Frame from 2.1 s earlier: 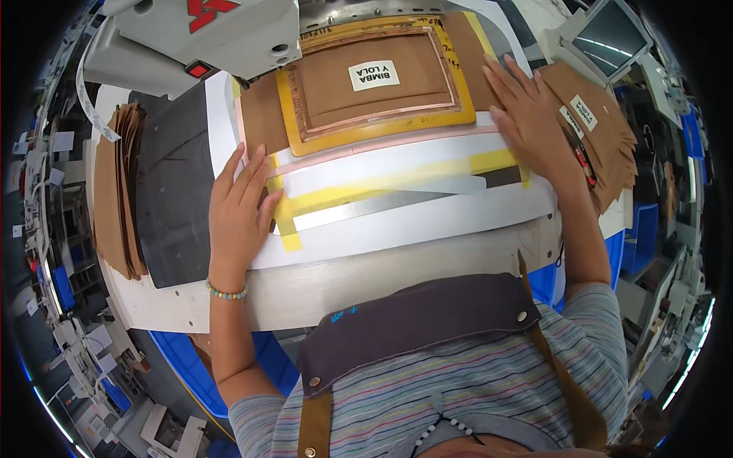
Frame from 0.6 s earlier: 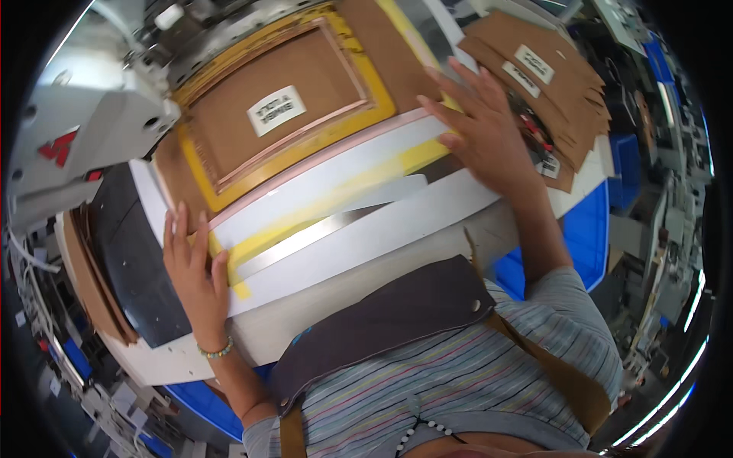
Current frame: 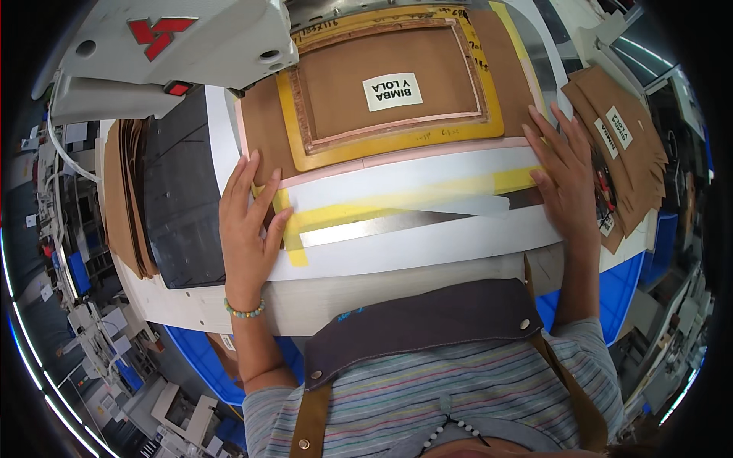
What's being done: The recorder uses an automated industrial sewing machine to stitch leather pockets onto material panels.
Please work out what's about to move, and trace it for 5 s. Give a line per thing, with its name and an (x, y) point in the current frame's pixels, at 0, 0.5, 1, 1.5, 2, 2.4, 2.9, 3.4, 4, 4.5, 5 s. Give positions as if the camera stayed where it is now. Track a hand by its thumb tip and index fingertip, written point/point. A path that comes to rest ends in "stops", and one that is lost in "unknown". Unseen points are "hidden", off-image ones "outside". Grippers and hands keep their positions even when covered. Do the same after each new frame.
left hand: (286, 208)/(279, 172) (285, 205)/(273, 162) (287, 203)/(268, 156) (293, 201)/(269, 156) (292, 205)/(277, 161) (289, 203)/(271, 160) (289, 203)/(266, 160) (285, 204)/(265, 163) (286, 210)/(277, 167) (297, 186)/(297, 138) (313, 168)/(318, 126)

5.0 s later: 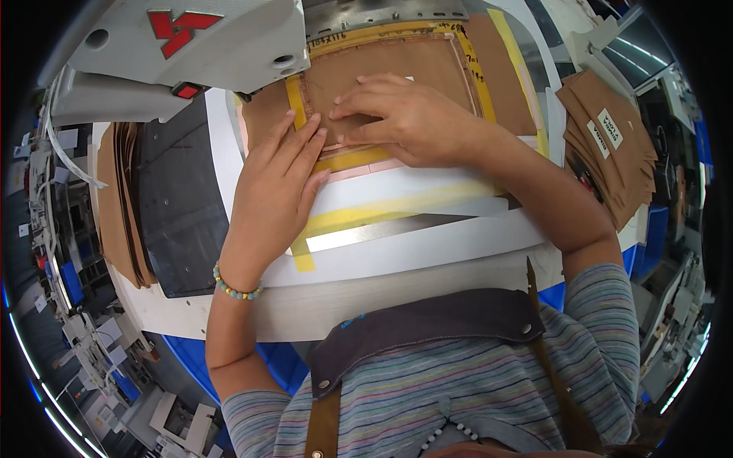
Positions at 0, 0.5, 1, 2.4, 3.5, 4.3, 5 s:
left hand: (318, 173)/(323, 132) (317, 127)/(323, 92) (277, 173)/(273, 137) (281, 200)/(281, 160) (291, 199)/(279, 155) (289, 189)/(284, 144) (281, 142)/(268, 95)
right hand: (374, 139)/(352, 136) (367, 132)/(358, 126) (524, 93)/(507, 45) (518, 156)/(513, 107) (517, 151)/(510, 102) (522, 147)/(515, 101) (616, 126)/(623, 103)

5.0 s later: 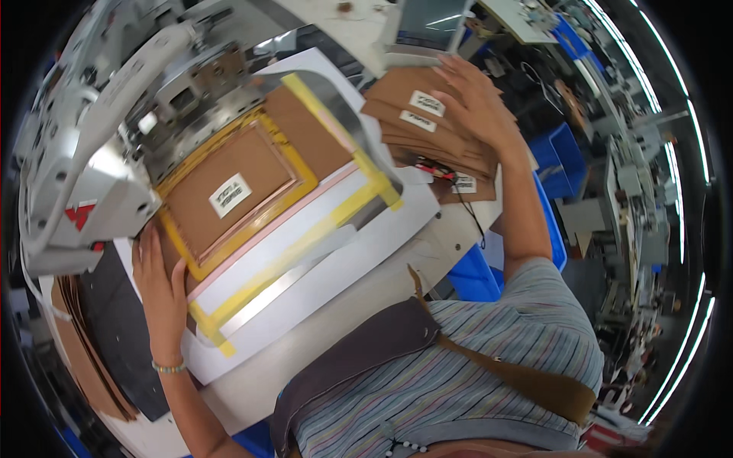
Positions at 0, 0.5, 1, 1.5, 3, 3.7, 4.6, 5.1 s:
left hand: (176, 260)/(153, 227) (164, 271)/(142, 245) outside outside (132, 272)/(105, 253) (132, 266)/(107, 251) (137, 266)/(111, 251) (121, 269)/(98, 254)
right hand: (439, 94)/(438, 70) (420, 50)/(440, 44) (422, 33)/(439, 23) (431, 45)/(447, 30) (427, 45)/(449, 36) (194, 217)/(184, 218) (210, 228)/(194, 219) (209, 224)/(195, 216)

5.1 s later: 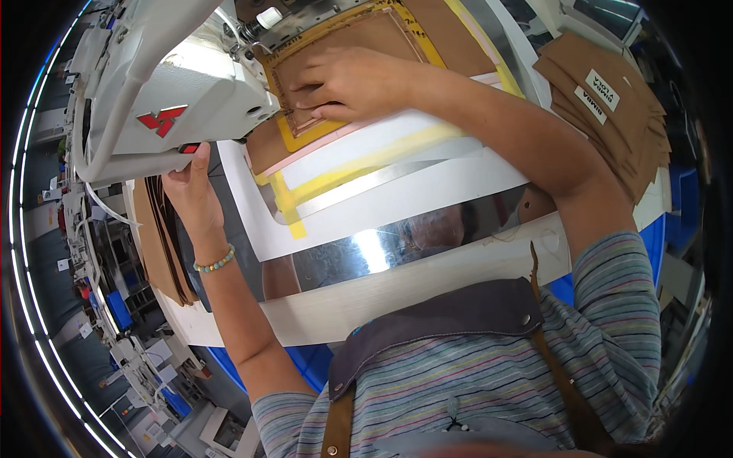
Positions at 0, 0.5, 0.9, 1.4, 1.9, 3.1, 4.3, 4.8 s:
brown leather panel with labeled pocket: (355, 76) (355, 76) (355, 76) (355, 76) (355, 76) (366, 105) (333, 202) (258, 239)
left hand: (203, 146)/(180, 131) (197, 145)/(177, 131) (196, 143)/(168, 131) (189, 143)/(167, 132) (190, 143)/(165, 131) (283, 195)/(268, 161) (270, 215)/(269, 193) (218, 261)/(194, 232)
right hand: (318, 115)/(303, 104) (318, 116)/(302, 104) (322, 115)/(308, 102) (324, 125)/(307, 115) (334, 137)/(315, 129) (466, 63)/(460, 25) (333, 323)/(319, 328) (466, 227)/(457, 207)

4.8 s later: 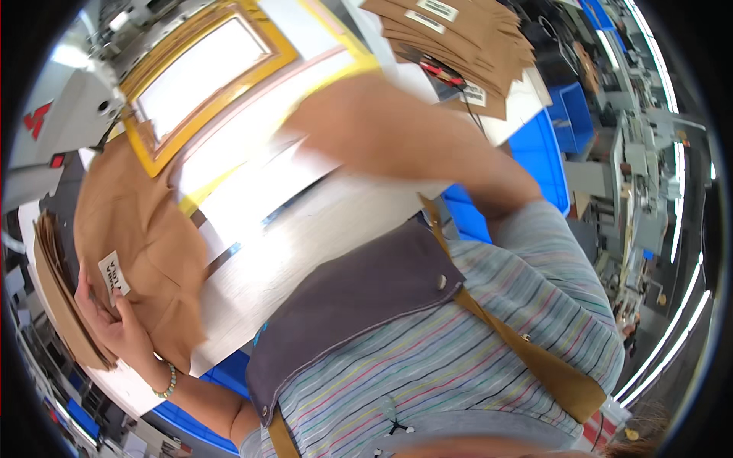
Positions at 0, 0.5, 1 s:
brown leather panel with labeled pocket: (143, 252) (165, 253) (142, 263)
red and black thread snips: (442, 73) (407, 60) (175, 132)
left hand: (115, 288)/(87, 261) (137, 274)/(107, 253) (158, 254)/(113, 236)
right hand: (320, 158)/(307, 144) (427, 65)/(412, 53) (221, 99)/(200, 112)

